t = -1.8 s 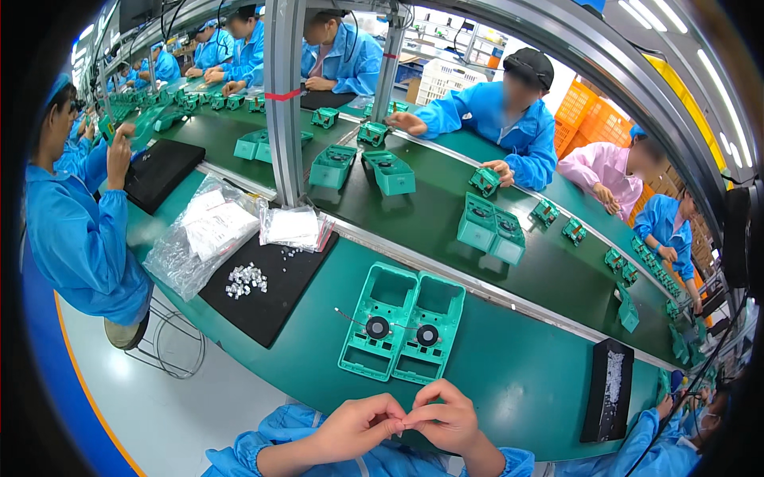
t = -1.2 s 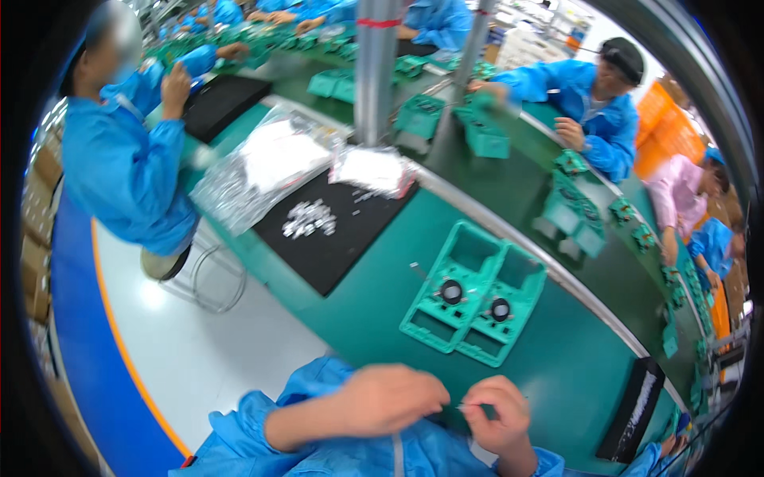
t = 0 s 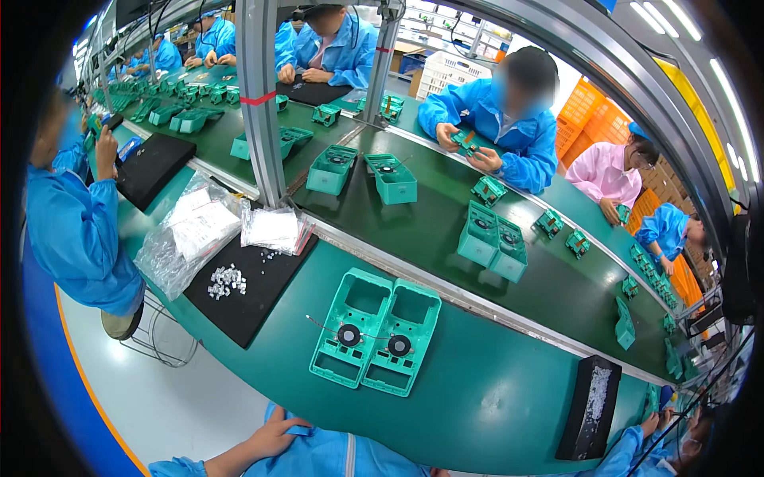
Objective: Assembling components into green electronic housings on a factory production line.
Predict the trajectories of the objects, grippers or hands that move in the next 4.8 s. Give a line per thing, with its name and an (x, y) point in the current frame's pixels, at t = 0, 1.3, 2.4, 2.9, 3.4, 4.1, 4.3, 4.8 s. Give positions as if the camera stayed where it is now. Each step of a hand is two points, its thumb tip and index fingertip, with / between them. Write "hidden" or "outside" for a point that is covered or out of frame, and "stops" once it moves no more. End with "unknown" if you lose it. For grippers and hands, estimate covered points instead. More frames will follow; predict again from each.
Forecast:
green housing with black fan: (401, 337) (401, 337) (401, 337) (401, 337) (401, 337) (465, 326) (574, 286) (585, 300)
green housing with black fan: (510, 250) (510, 250) (510, 250) (510, 250) (510, 250) (510, 250) (510, 250) (534, 252)
left hand: (291, 433)/(305, 421) (234, 416)/(239, 416) (387, 422)/(398, 396) (400, 420)/(409, 391) (400, 422)/(407, 392) (380, 418)/(394, 402) (375, 410)/(387, 394) (372, 404)/(383, 387)
right hand: (444, 442)/(448, 440) (442, 471)/(442, 472) (418, 328)/(421, 329) (418, 331)/(421, 328) (418, 329)/(421, 318) (498, 321)/(494, 315) (580, 303)/(581, 302) (524, 253)/(533, 261)

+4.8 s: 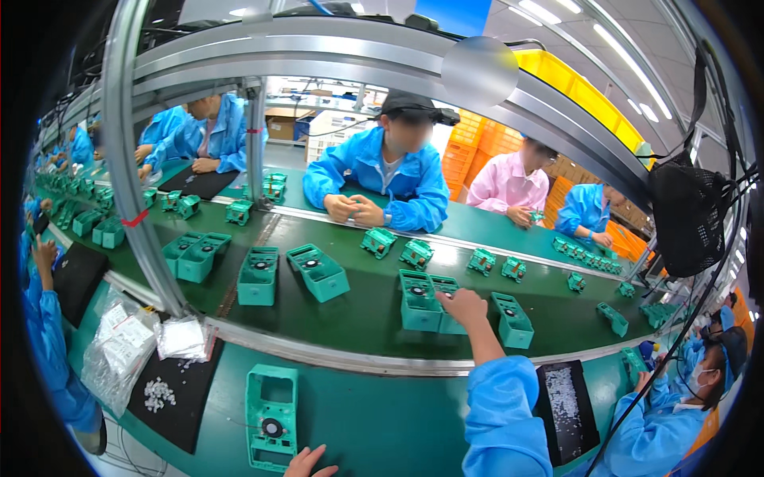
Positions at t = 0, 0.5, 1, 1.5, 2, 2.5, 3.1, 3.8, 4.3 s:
green housing with black fan: (272, 419) (272, 419) (262, 420) (267, 423) (261, 420) (221, 417) stops
green housing with black fan: (418, 301) (376, 381) (268, 417) stops
green housing with black fan: (448, 298) (412, 409) (318, 421) stops
green housing with black fan: (258, 275) (258, 275) (258, 275) (302, 283) (436, 358) (397, 427) (371, 423) stops
green housing with black fan: (318, 272) (318, 272) (318, 272) (340, 264) (486, 374) (444, 428) (424, 421) stops
left hand: outside/(336, 468) outside outside/(284, 476) outside outside (207, 450)/(203, 438) (167, 412)/(162, 407) outside outside/(418, 474)
right hand: (445, 297)/(458, 301) (430, 363)/(424, 360) (322, 322)/(319, 317) (322, 284)/(326, 278) (477, 342)/(466, 339) (439, 404)/(433, 405) (413, 405)/(405, 408) outside (432, 429)/(433, 430)

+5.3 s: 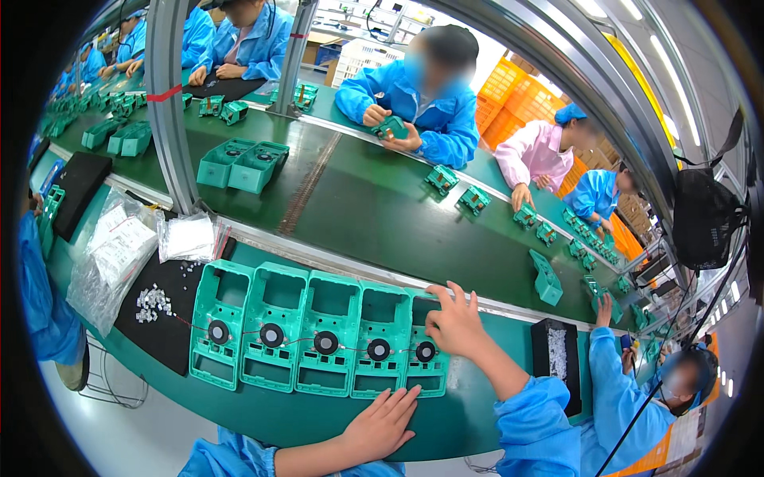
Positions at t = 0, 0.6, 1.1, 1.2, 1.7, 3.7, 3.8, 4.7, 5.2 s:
green housing with black fan: (380, 342) (380, 342) (395, 340) (396, 339) (394, 347) stops
green housing with black fan: (426, 346) (431, 347) (441, 365) (444, 365) (492, 286) (519, 272) stops
right hand: (432, 332)/(435, 331) (437, 324)/(440, 314) (444, 329)/(437, 320) (450, 336)/(448, 327) (516, 294)/(516, 288) (189, 436)/(193, 425) (186, 422)/(192, 411) unknown

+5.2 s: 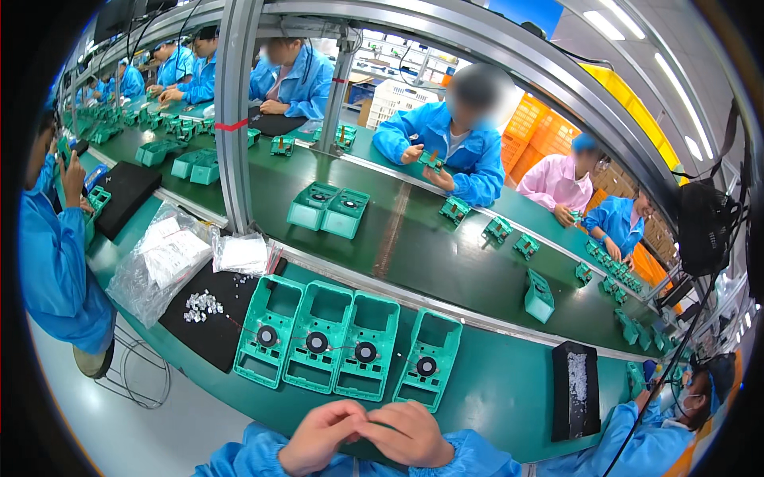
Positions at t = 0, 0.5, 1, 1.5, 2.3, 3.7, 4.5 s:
green housing with black fan: (427, 360) (427, 360) (427, 360) (427, 360) (452, 353) (544, 282) (544, 282)
green housing with black fan: (345, 212) (345, 212) (345, 212) (345, 212) (345, 212) (469, 369) (446, 354)
green housing with black fan: (312, 205) (312, 205) (312, 205) (312, 205) (312, 205) (312, 205) (345, 213)
left hand: (354, 418)/(356, 422) (398, 429)/(404, 431) (423, 447)/(426, 414) (424, 447)/(426, 414) (379, 433)/(386, 410) (219, 334)/(215, 322) (211, 314)/(209, 312)
right hand: (367, 431)/(361, 423) (400, 434)/(407, 430) (438, 354)/(444, 353) (436, 352)/(442, 351) (479, 335)/(471, 329) (471, 336)/(457, 337) (328, 224)/(342, 232)

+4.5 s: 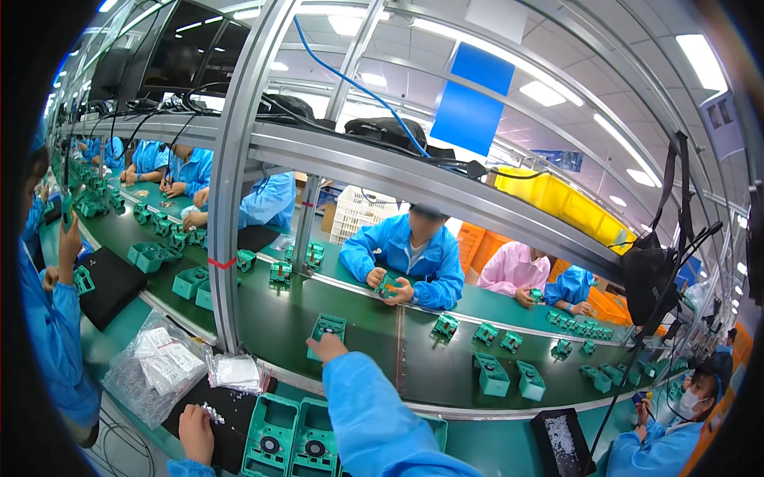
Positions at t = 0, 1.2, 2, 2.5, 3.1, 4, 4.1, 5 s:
green housing with black fan: (326, 335) (487, 440) (485, 462) (457, 456) stops
left hand: (208, 420)/(206, 418) (238, 440)/(230, 436) outside outside outside outside stops
right hand: (309, 341)/(322, 347) (509, 460)/(519, 450) (485, 440)/(475, 436) outside/(431, 466) outside (461, 454)/(465, 453) stops

